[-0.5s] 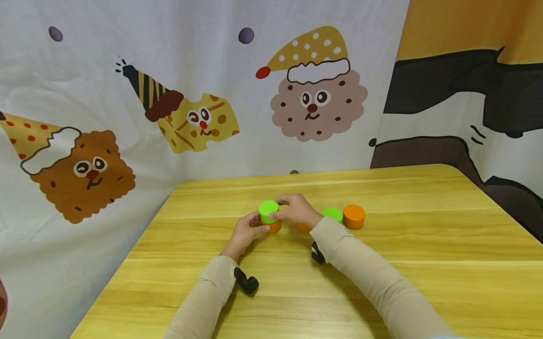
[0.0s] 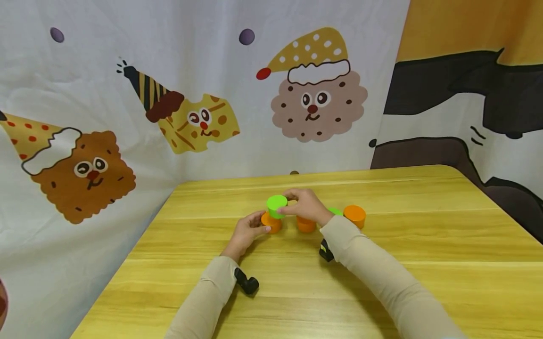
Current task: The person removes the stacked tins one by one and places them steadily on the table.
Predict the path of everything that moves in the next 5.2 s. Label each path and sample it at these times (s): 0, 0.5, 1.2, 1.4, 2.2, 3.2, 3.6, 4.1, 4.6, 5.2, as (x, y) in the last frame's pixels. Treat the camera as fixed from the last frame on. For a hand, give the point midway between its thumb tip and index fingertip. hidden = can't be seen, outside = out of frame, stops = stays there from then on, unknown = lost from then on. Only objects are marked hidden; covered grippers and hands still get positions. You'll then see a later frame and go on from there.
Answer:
green round tin: (277, 206) (290, 203) (309, 202) (318, 200) (343, 201) (370, 204) (377, 206) (379, 208) (379, 213) (378, 216)
right hand: (279, 206) (292, 204) (312, 202) (321, 200) (347, 199) (375, 203) (382, 204) (385, 208) (385, 212) (383, 213)

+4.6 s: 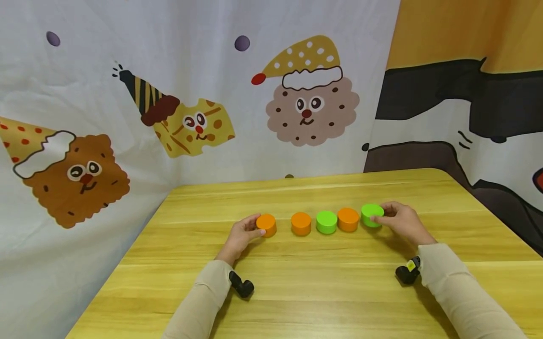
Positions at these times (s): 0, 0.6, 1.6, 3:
orange round tin: (266, 225) (267, 225) (269, 223) (279, 225)
left hand: (264, 223) (264, 223) (267, 220) (277, 223)

